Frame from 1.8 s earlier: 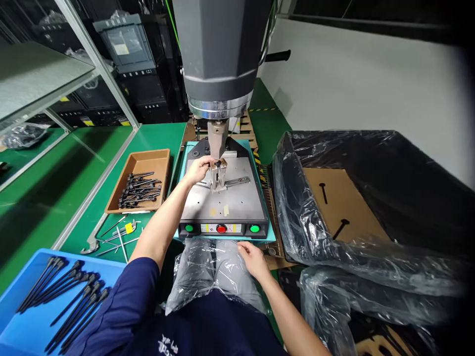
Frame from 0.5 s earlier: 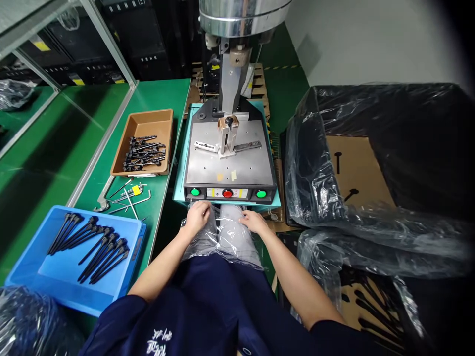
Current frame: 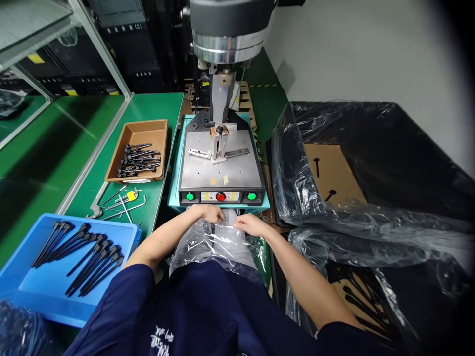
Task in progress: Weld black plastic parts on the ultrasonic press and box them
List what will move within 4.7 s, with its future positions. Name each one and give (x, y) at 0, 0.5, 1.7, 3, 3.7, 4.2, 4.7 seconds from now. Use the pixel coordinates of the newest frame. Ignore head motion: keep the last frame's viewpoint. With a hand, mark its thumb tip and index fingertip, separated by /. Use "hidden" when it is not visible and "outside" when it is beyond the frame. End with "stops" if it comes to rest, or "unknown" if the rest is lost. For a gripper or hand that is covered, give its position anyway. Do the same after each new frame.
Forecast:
clear plastic film sheet: (215, 242) (225, 206) (219, 178) (219, 162) stops
right hand: (234, 225)/(240, 230) (244, 190)/(245, 192) (237, 149)/(242, 155) (230, 131)/(226, 124) (228, 136)/(229, 123) (264, 191)/(270, 184) (254, 193)/(263, 189)

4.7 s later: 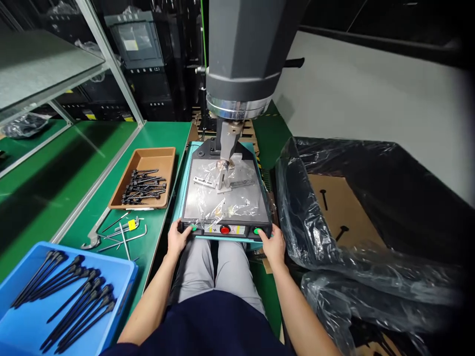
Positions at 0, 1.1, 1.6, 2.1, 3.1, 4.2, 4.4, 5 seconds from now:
clear plastic film sheet: (224, 196) (224, 196) (224, 196) (224, 196) (224, 196) (220, 276) (213, 282) (212, 275)
left hand: (190, 226)/(183, 218) (190, 226)/(183, 221) (190, 226)/(182, 221) (190, 227)/(183, 221) (181, 219)/(179, 214) (187, 245)/(190, 229) (189, 259)/(188, 254) (184, 256)/(180, 246)

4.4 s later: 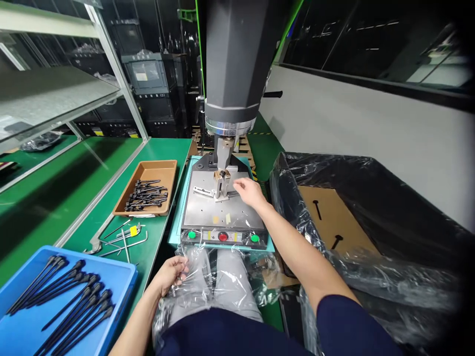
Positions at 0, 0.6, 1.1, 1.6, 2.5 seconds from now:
black plastic stem part: (223, 176) (227, 176) (222, 227) (212, 236) (211, 235)
left hand: (187, 265)/(187, 260) (183, 263)/(179, 253) (213, 231)/(214, 216) (206, 232)/(205, 227) (205, 232)/(202, 230)
right hand: (235, 184)/(233, 183) (226, 181)/(224, 176) (220, 218)/(221, 219) (215, 239)/(213, 249) (212, 245)/(215, 249)

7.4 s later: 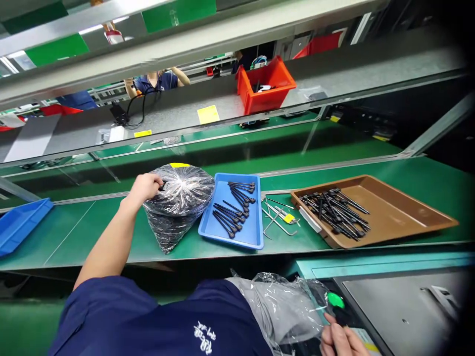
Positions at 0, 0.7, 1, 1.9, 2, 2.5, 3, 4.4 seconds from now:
clear plastic film sheet: (278, 309) (278, 309) (278, 309) (278, 309) (278, 309) (278, 309) (278, 309) (298, 340)
small black plastic cap: hidden (158, 186) (232, 235) outside outside outside outside outside
left hand: (155, 185)/(162, 185) (156, 184)/(159, 183) (230, 236)/(235, 228) outside outside outside outside outside

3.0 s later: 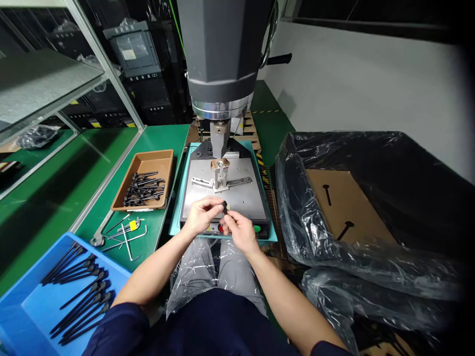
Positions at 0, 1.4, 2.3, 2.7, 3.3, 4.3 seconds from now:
clear plastic film sheet: (214, 272) (217, 265) (217, 269) (224, 257) (218, 225) (222, 195)
black plastic stem part: (225, 210) (221, 163) (220, 164) (220, 164) (220, 164) hidden
small black plastic cap: (224, 205) (221, 161) (220, 162) (220, 162) (220, 162) hidden
left hand: (222, 205)/(222, 201) (213, 167)/(222, 165) (210, 214)/(215, 214) (240, 234)/(239, 220) (214, 181)/(209, 184) (206, 153)/(203, 154)
right hand: (225, 215)/(222, 214) (239, 235)/(236, 237) (249, 246)/(254, 242) (258, 238)/(257, 240) (242, 177)/(245, 182) (230, 150)/(234, 154)

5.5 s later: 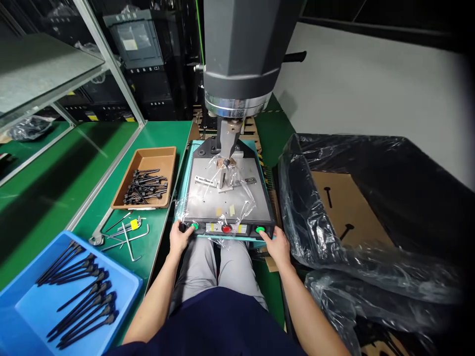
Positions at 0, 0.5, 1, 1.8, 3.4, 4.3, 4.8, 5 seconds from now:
clear plastic film sheet: (219, 198) (219, 198) (219, 198) (222, 201) (217, 275) stops
black plastic stem part: hidden hidden hidden hidden (227, 162) (222, 224) (219, 229) (219, 230)
small black plastic cap: hidden hidden hidden hidden (228, 161) (220, 219) (216, 225) (216, 225)
left hand: (193, 226)/(185, 221) (191, 229)/(184, 220) (188, 232)/(184, 220) (181, 229)/(176, 223) (228, 160)/(225, 163) (218, 222)/(220, 214) (213, 227)/(217, 219) (211, 228)/(216, 220)

